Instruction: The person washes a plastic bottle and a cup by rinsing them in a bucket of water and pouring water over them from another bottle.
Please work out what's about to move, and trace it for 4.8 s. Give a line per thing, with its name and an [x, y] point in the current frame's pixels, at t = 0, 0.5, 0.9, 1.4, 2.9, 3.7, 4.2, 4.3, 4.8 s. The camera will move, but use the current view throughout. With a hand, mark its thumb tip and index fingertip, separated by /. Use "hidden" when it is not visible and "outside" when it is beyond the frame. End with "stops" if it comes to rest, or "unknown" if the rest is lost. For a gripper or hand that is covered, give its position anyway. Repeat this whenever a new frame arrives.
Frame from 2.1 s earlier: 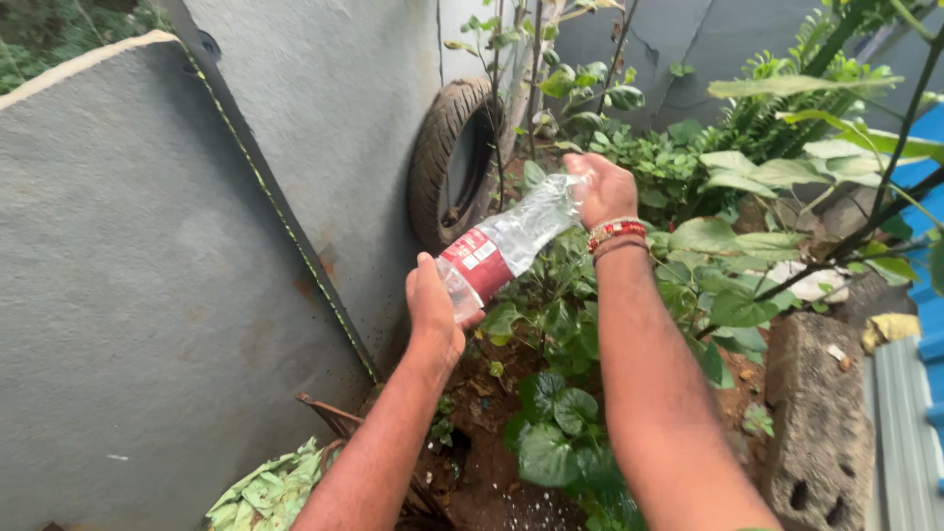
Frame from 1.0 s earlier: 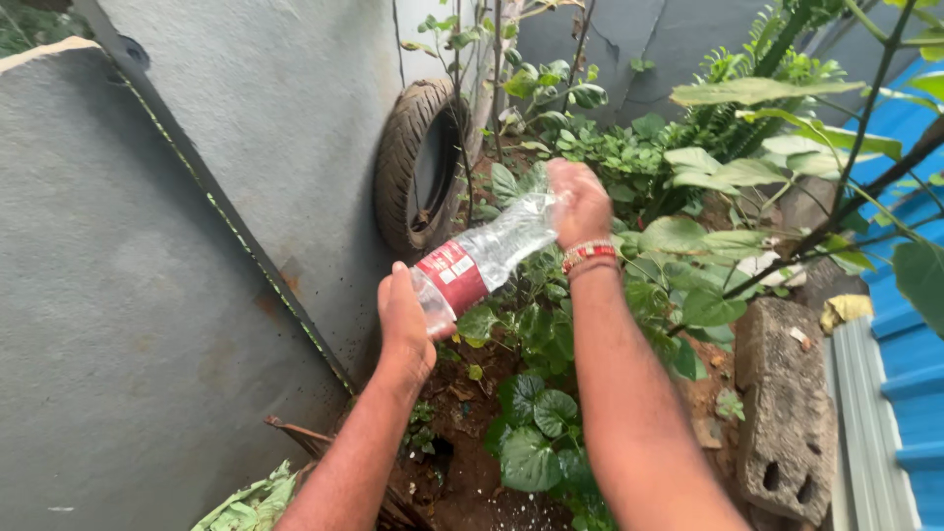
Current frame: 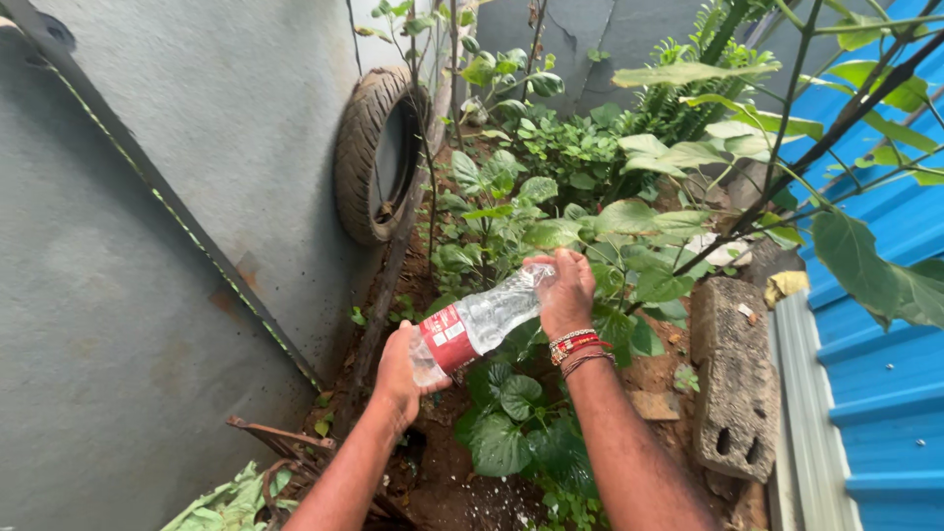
clear plastic bottle with red label: [478, 322] [515, 321] [549, 348] [592, 370] [560, 342] [498, 313] [488, 293] [489, 291] [497, 293]
left hand: [405, 324]/[425, 329] [400, 331]/[380, 291] [383, 349]/[374, 304] [510, 368]/[513, 343] [487, 334]/[522, 342] [406, 302]/[415, 295] [399, 279]/[406, 273] [400, 277]/[407, 272] [413, 271]/[419, 267]
right hand: [562, 249]/[560, 252] [592, 256]/[593, 255] [622, 285]/[627, 278] [662, 313]/[664, 306] [656, 276]/[642, 266] [632, 276]/[605, 255] [616, 261]/[593, 239] [618, 259]/[595, 237] [617, 257]/[600, 240]

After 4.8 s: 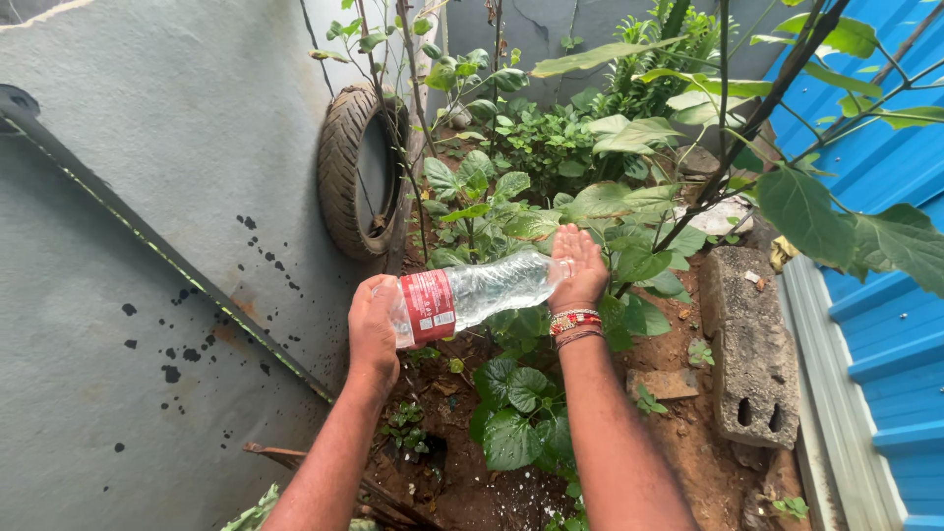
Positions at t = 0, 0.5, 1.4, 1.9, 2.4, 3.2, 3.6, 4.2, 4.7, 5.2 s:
clear plastic bottle with red label: [478, 292] [469, 290] [451, 268] [447, 263] [437, 244] [441, 233] [453, 246] [483, 270] [469, 304] [456, 305]
left hand: [385, 282]/[393, 277] [380, 283]/[387, 281] [351, 277]/[363, 274] [348, 268]/[359, 268] [337, 250]/[350, 253] [337, 249]/[351, 250] [355, 256]/[367, 258] [395, 295]/[405, 293] [382, 334]/[395, 328] [366, 339]/[382, 333]
right hand: [596, 242]/[579, 227] [557, 231]/[541, 222] [539, 196]/[535, 175] [539, 197]/[533, 182] [515, 168]/[509, 165] [520, 158]/[510, 147] [535, 172]/[527, 158] [565, 179]/[549, 169] [547, 206]/[531, 189] [542, 204]/[522, 193]

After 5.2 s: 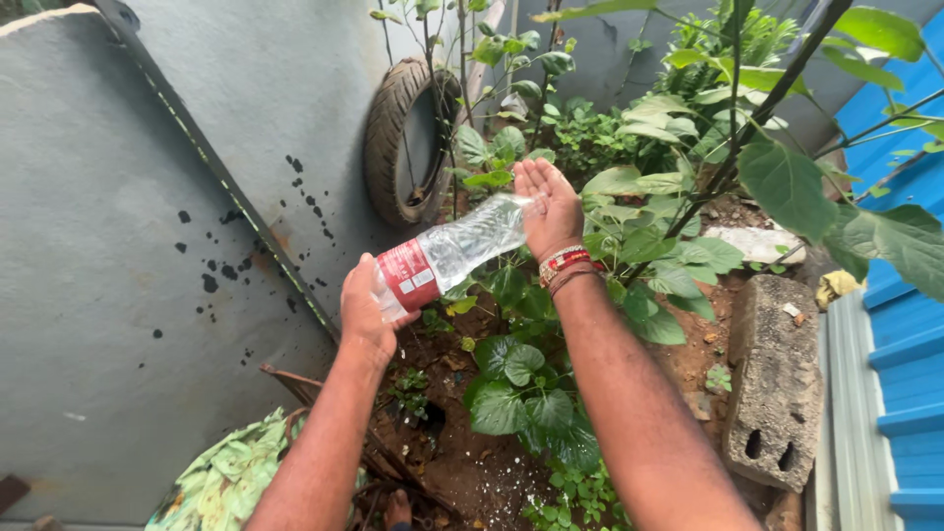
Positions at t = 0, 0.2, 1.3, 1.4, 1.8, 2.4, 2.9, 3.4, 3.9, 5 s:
clear plastic bottle with red label: [453, 249] [456, 246] [445, 143] [445, 135] [442, 125] [445, 138] [438, 167] [430, 171] [426, 179] [431, 181]
left hand: [363, 257]/[380, 259] [367, 246]/[381, 248] [354, 123]/[371, 133] [354, 116]/[369, 128] [352, 117]/[372, 128] [357, 117]/[378, 129] [356, 151]/[371, 163] [353, 152]/[368, 163] [351, 159]/[363, 171] [362, 158]/[369, 172]
right hand: [551, 171]/[536, 161] [549, 177]/[539, 159] [525, 103]/[518, 92] [523, 92]/[512, 84] [512, 80]/[510, 70] [534, 91]/[517, 88] [517, 120]/[510, 115] [516, 126]/[504, 119] [519, 144]/[508, 138] [515, 142]/[509, 137]

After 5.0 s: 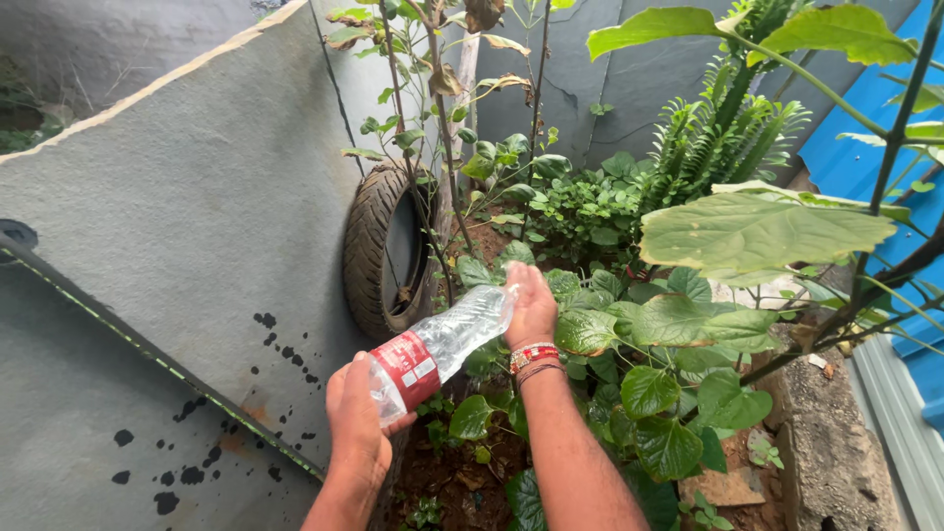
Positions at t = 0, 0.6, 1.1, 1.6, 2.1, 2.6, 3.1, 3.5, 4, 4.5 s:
clear plastic bottle with red label: [443, 344] [457, 311] [452, 320] [462, 315] [477, 315] [484, 321] [466, 322] [508, 328] [501, 339] [485, 341]
left hand: [358, 354]/[366, 358] [371, 326]/[384, 330] [361, 335]/[375, 337] [374, 332]/[387, 334] [390, 332]/[400, 333] [394, 335]/[402, 338] [376, 340]/[388, 341] [420, 342]/[429, 345] [409, 360]/[416, 362] [394, 369]/[403, 369]
right hand: [528, 268]/[518, 262] [532, 234]/[527, 222] [521, 239]/[512, 233] [546, 244]/[531, 239] [553, 252]/[542, 248] [554, 249]/[541, 245] [551, 245]/[537, 239] [597, 260]/[588, 255] [570, 263]/[560, 253] [574, 246]/[558, 234]

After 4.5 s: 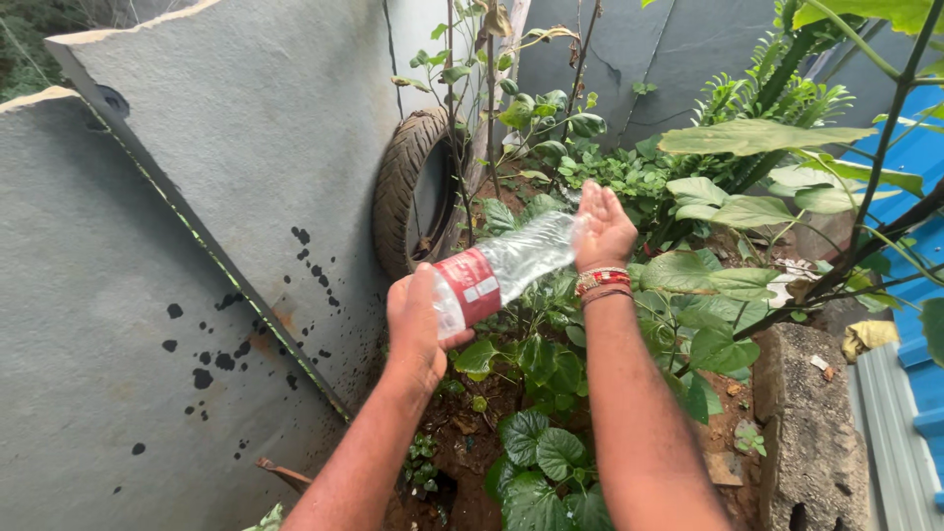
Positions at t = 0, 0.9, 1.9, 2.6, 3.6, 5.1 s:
clear plastic bottle with red label: [506, 267] [540, 297] [531, 336] [576, 382] [636, 380] [689, 384]
left hand: [426, 265]/[432, 273] [460, 286]/[465, 293] [444, 328]/[451, 333] [493, 357]/[498, 360] [560, 348]/[556, 350] [607, 351]/[601, 357]
right hand: [601, 197]/[588, 185] [633, 244]/[619, 237] [621, 273]/[609, 263] [707, 335]/[686, 318] [761, 342]/[743, 325] [834, 341]/[801, 322]

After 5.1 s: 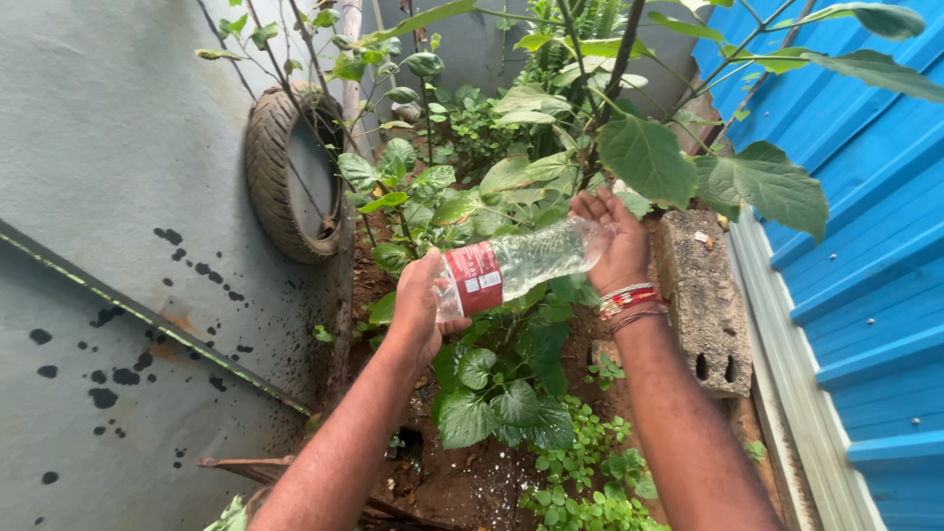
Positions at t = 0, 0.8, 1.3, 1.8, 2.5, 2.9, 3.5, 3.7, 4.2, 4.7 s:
clear plastic bottle with red label: [518, 264] [619, 352] [618, 387] [630, 379] [650, 318] [636, 327] [679, 329] [707, 310] [719, 300] [616, 360]
left hand: [431, 251]/[440, 261] [537, 322]/[540, 321] [570, 267]/[590, 258] [567, 257]/[590, 247] [579, 202]/[601, 196] [586, 206]/[608, 200] [646, 211]/[680, 216] [666, 265]/[695, 277] [625, 316]/[659, 324] [530, 351]/[536, 349]
right hand: [622, 199]/[601, 192] [603, 368]/[652, 321] [602, 403]/[648, 342] [608, 371]/[647, 321] [624, 299]/[662, 263] [609, 328]/[654, 261] [650, 342]/[726, 269] [676, 311]/[777, 261] [776, 280]/[859, 259] [745, 277]/[731, 249]

